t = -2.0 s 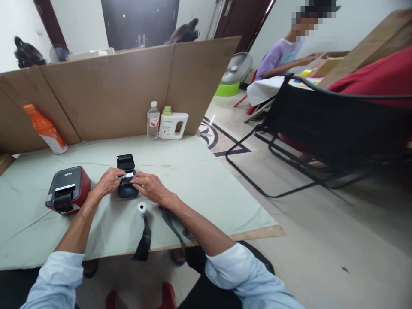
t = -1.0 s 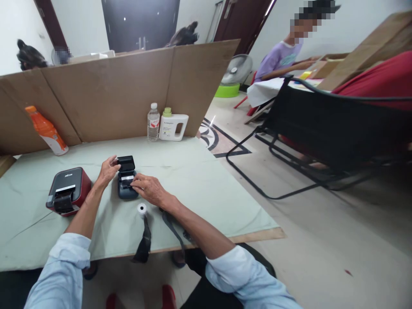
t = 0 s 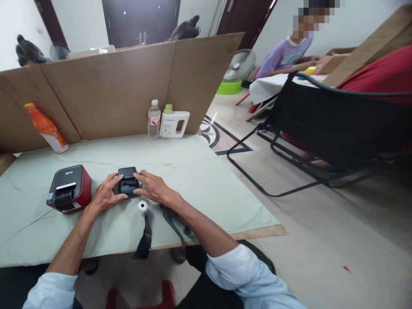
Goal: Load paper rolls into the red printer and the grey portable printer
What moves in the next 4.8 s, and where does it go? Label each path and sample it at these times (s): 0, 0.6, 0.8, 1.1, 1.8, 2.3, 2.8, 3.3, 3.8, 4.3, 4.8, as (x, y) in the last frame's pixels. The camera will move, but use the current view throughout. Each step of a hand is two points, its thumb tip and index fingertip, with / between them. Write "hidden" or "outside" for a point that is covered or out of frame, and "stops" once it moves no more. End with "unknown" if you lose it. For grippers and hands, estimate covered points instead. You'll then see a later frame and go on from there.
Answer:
grey portable printer: (128, 182) (129, 182) (128, 181) (128, 180) (130, 180) (130, 180) (142, 174) (166, 172) (164, 172) stops
left hand: (126, 196)/(124, 176) (126, 197)/(123, 175) (126, 195)/(122, 174) (127, 194)/(121, 174) (121, 202)/(123, 193) (123, 199)/(119, 175) (136, 188)/(136, 161) (160, 184)/(160, 159) (159, 184)/(157, 162) (152, 186)/(152, 168) (162, 197)/(168, 194)
right hand: (135, 191)/(132, 176) (138, 192)/(133, 175) (137, 191)/(133, 178) (138, 189)/(133, 177) (145, 166)/(142, 171) (142, 182)/(139, 180) (148, 180)/(142, 173) (173, 172)/(173, 172) (173, 171)/(174, 173) (176, 165)/(176, 171) (173, 161)/(171, 166)

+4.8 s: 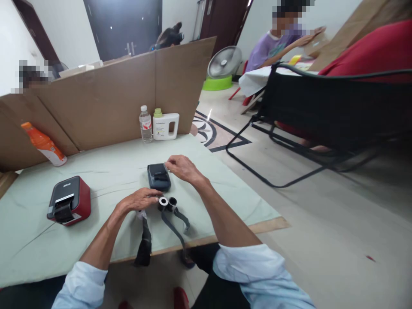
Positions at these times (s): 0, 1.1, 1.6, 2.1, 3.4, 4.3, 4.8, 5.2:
red printer with black lid: (70, 200) (70, 200) (70, 200) (70, 200) (70, 200) (72, 202) (112, 194) (113, 192)
left hand: (158, 201)/(165, 197) (131, 208)/(136, 197) (130, 229)/(127, 212) (131, 234)/(128, 216) (56, 227)/(46, 212) (74, 220)/(68, 201) (115, 212)/(106, 189) (116, 215)/(104, 194)
right hand: (165, 164)/(165, 169) (169, 169)/(167, 166) (179, 198)/(182, 185) (183, 203)/(183, 190) (184, 204)/(184, 190) (68, 214)/(71, 204) (112, 202)/(111, 195) (114, 206)/(113, 196)

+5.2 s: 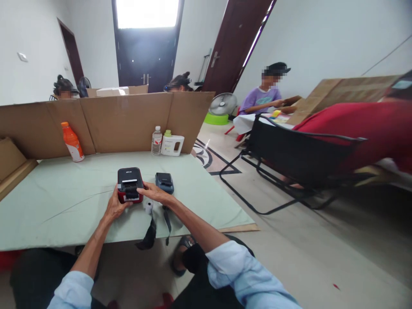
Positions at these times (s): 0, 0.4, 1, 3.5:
right hand: (136, 190)/(132, 186) (133, 199)/(131, 187) (138, 196)/(139, 185) (223, 206)/(233, 200)

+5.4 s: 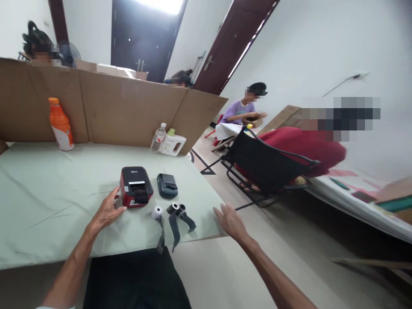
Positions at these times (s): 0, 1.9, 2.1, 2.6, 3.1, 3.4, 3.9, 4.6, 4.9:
red printer with black lid: (136, 186) (142, 182) (143, 181) (142, 175) stops
white paper roll with long black tail: (157, 211) (157, 211) (157, 211) (157, 211) (157, 211) (157, 211) (159, 207) (162, 202) (164, 206)
white paper roll with dark tail: hidden (142, 188) (142, 188) (136, 188) (141, 172) (173, 158) (237, 218) (196, 201) (188, 200)
left hand: (126, 206)/(121, 185) (131, 197)/(130, 187) (129, 185)/(133, 179) (125, 178)/(134, 168) (139, 178)/(139, 169) (163, 171)/(160, 166) (195, 201)/(199, 206) (168, 205)/(166, 199) (167, 206)/(169, 202)
right hand: (213, 205)/(215, 203) (151, 200)/(147, 176) (153, 199)/(148, 175) (145, 193)/(138, 183) (144, 164)/(139, 169) (190, 157)/(182, 160) (241, 219)/(228, 220) (198, 206)/(189, 201) (189, 204)/(181, 202)

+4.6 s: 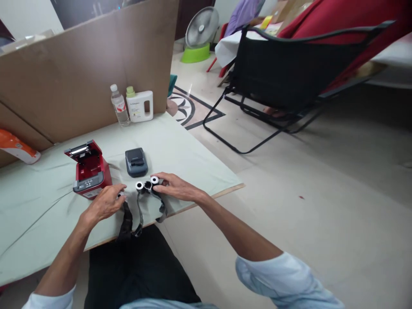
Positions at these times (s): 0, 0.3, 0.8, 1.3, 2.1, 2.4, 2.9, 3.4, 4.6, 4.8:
white paper roll with long black tail: (122, 193) (122, 198) (122, 196) (122, 194) (119, 200) (108, 205) (80, 179) (74, 183) (70, 209) (69, 205)
white paper roll with dark tail: (155, 181) (145, 183) (147, 184) (147, 184) (147, 185) hidden hidden hidden hidden hidden
dark-wrapped paper roll with grey tail: (140, 186) (140, 186) (131, 189) (126, 192) (127, 197) stops
left hand: (124, 196)/(126, 188) (122, 199)/(128, 192) (130, 195)/(136, 183) (124, 196)/(128, 190) (117, 206)/(122, 196) (107, 208)/(110, 203) (74, 186)/(77, 178) (70, 191)/(74, 185) (70, 215)/(83, 191) (70, 217)/(72, 174)
right hand: (153, 188)/(149, 182) (143, 189)/(141, 187) (145, 189)/(143, 189) (150, 191)/(145, 189) (150, 189)/(144, 179) (137, 186)/(129, 175) (100, 187)/(87, 169) (79, 177)/(83, 185) (64, 211)/(79, 205) (67, 204)/(81, 203)

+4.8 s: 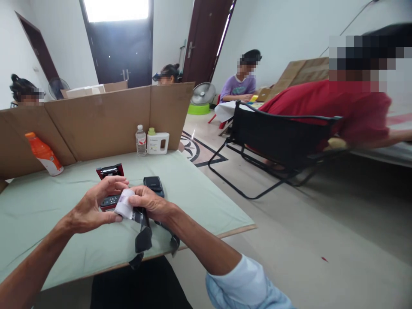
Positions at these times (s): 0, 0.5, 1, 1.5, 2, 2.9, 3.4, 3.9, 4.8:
white paper roll with long black tail: (126, 203) (123, 209) (122, 211) (118, 199) (109, 170) (113, 188) (115, 187) (113, 191) hidden
left hand: (120, 215)/(127, 180) (122, 220)/(129, 183) (120, 226)/(128, 187) (118, 209)/(122, 184) (104, 175)/(109, 167) (106, 191)/(113, 187) (107, 190)/(113, 185) (100, 181)/(96, 171) (107, 211)/(106, 193)
right hand: (129, 201)/(125, 207) (126, 205)/(125, 210) (122, 209)/(125, 214) (118, 194)/(121, 202) (106, 163)/(109, 174) (116, 208)/(115, 203) (118, 209)/(116, 204) (118, 212)/(116, 206) (119, 220)/(115, 217)

